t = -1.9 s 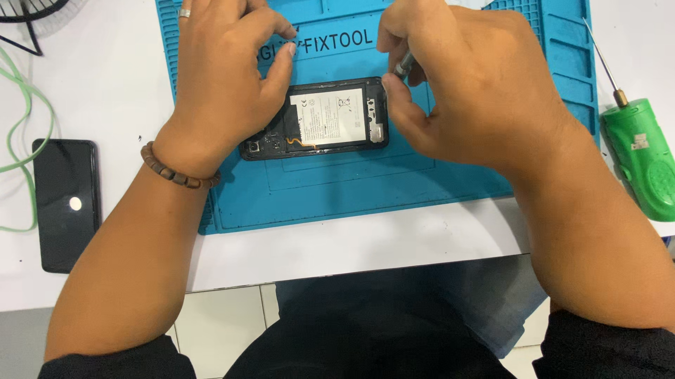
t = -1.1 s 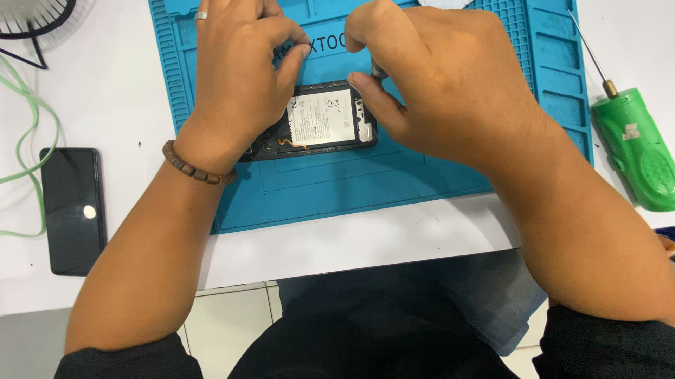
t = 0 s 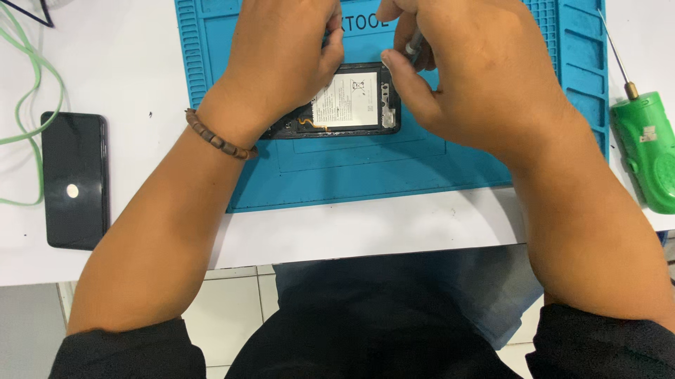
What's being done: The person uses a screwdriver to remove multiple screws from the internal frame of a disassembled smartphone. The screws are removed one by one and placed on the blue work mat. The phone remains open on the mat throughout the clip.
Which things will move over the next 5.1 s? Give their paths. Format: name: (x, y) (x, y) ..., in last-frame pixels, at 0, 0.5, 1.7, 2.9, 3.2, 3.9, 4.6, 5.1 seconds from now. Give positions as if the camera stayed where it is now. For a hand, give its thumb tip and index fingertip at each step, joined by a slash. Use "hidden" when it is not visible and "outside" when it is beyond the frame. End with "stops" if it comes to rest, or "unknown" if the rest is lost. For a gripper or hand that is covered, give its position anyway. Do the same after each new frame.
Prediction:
silver precision screwdriver: (415, 46) hidden outside (450, 25) (436, 34) (417, 60) (402, 69) (405, 73)
left hand: (333, 22)/(325, 29) (362, 26)/outside (341, 35)/outside (374, 103)/(367, 39) (371, 138)/(369, 63) (365, 140)/(371, 62) (309, 24)/(304, 18) (315, 16)/(313, 26)

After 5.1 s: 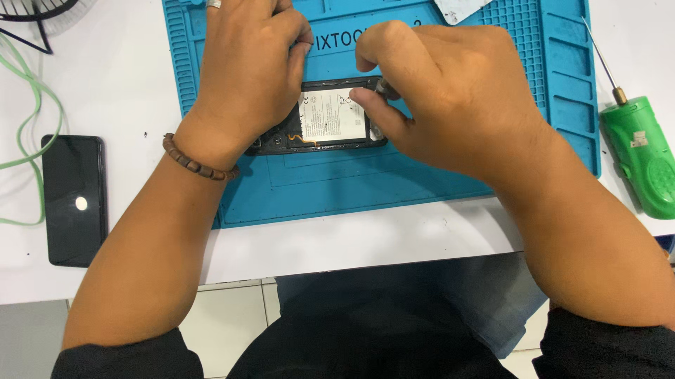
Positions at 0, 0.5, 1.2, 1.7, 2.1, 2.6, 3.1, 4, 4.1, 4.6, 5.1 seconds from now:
silver precision screwdriver: (387, 89) (386, 83) (466, 66) (446, 96) (414, 117) (409, 121) (427, 122) (410, 121) (411, 116) (452, 82) (457, 26)
left hand: (301, 35)/(299, 44) (313, 39)/(312, 44) (320, 91)/(301, 50) (332, 92)/(307, 57) (333, 98)/(309, 61) (337, 103)/(310, 63) (340, 102)/(311, 66) (341, 106)/(295, 86) (340, 105)/(290, 87) (309, 68)/(263, 44) (320, 86)/(289, 32)
right hand: (364, 87)/(373, 60) (374, 92)/(368, 58) (436, 42)/(485, 17) (410, 73)/(437, 56) (351, 109)/(431, 109) (347, 98)/(426, 129) (354, 92)/(417, 131) (361, 88)/(388, 122) (363, 86)/(388, 120) (399, 68)/(467, 45) (426, 6)/outside

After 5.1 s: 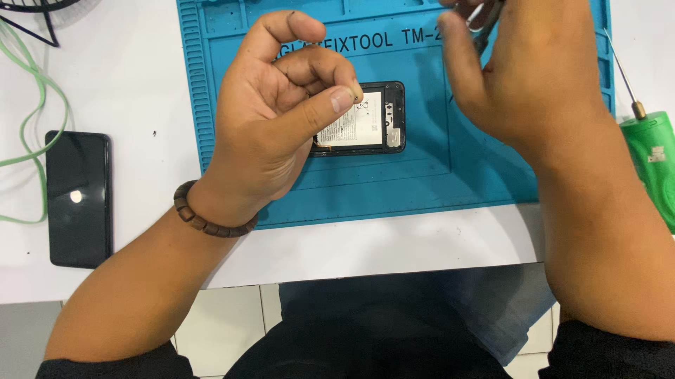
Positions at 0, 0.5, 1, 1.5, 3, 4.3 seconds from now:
silver precision screwdriver: (483, 37) (484, 24) (479, 46) (476, 53) (421, 104) hidden
left hand: (347, 95)/(316, 39) (325, 74)/(314, 34) (328, 76)/(317, 35) (328, 77)/(315, 35) (364, 156)/(373, 88) (369, 157)/(377, 80)
right hand: (452, 16)/(461, 5) (485, 9)/(488, 16) (448, 53)/(556, 22) (441, 60)/(550, 33) (408, 117)/(411, 87) (377, 123)/(423, 133)

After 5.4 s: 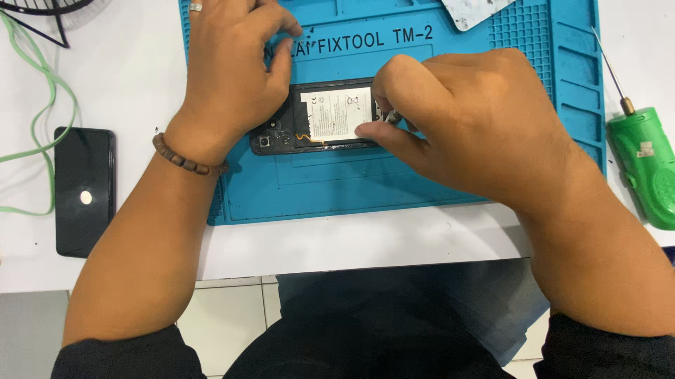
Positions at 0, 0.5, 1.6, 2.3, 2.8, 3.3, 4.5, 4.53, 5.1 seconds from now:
silver precision screwdriver: (393, 117) (391, 114) (402, 109) (455, 20) (454, 24) (442, 41) (416, 86) (418, 88) (400, 101)
left hand: (287, 39)/(291, 33) (303, 43)/(296, 45) (293, 29)/(298, 24) (336, 74)/(309, 23) (335, 74)/(305, 23) (353, 96)/(327, 28) (357, 132)/(355, 83) (342, 114)/(343, 73) (293, 45)/(289, 43)
right hand: (368, 125)/(403, 98) (401, 118)/(389, 102) (382, 114)/(401, 98) (429, 17)/outside (430, 19)/(506, 1) (412, 54)/(483, 16) (392, 96)/(418, 62) (387, 98)/(417, 62) (392, 97)/(402, 78)

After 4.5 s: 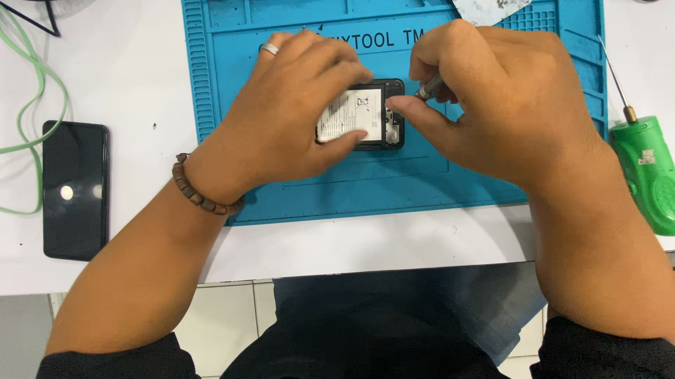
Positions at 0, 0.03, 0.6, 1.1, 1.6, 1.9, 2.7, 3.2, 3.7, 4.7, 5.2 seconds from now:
silver precision screwdriver: (428, 88) (430, 90) (413, 104) (412, 103) (420, 97) (420, 97) (495, 25) (486, 37) (466, 57) (434, 88) (423, 105)
left hand: (366, 134)/(366, 84) (352, 115)/(354, 73) (300, 42)/(296, 40) (304, 30)/(305, 36) (317, 45)/(318, 51) (339, 80)/(347, 73) (351, 78)/(336, 48) (350, 77)/(335, 48) (345, 72)/(327, 45) (368, 153)/(372, 78) (367, 154)/(370, 79)
right hand: (401, 98)/(432, 65) (396, 100)/(432, 65) (404, 100)/(418, 81) (419, 97)/(412, 86) (392, 96)/(427, 70) (398, 87)/(425, 72) (453, 17)/outside (455, 34)/(549, 10) (433, 70)/(510, 60) (422, 102)/(421, 74) (412, 109)/(416, 92)

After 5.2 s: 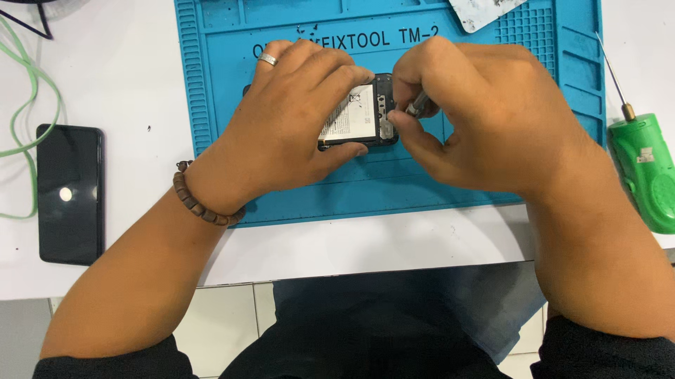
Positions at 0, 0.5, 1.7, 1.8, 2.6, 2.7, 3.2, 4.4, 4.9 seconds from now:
silver precision screwdriver: (419, 105) (415, 117) (406, 119) (407, 119) (512, 15) (506, 14) (486, 24) (466, 14) (466, 19)
opened smartphone with white battery: (332, 114) (332, 114) (332, 114) (332, 114) (350, 114) (364, 122) stops
left hand: (364, 155)/(366, 79) (366, 154)/(368, 80) (366, 156)/(366, 81) (366, 155)/(368, 79) (357, 159)/(367, 62) (373, 166)/(383, 75) (286, 39)/(284, 34) (292, 17)/(293, 17) (329, 55)/(311, 0)
right hand: (407, 110)/(411, 92) (392, 107)/(426, 102) (403, 119)/(405, 93) (406, 102)/(410, 105) outside outside (446, 19)/(480, 12) (443, 5)/outside (454, 17)/outside

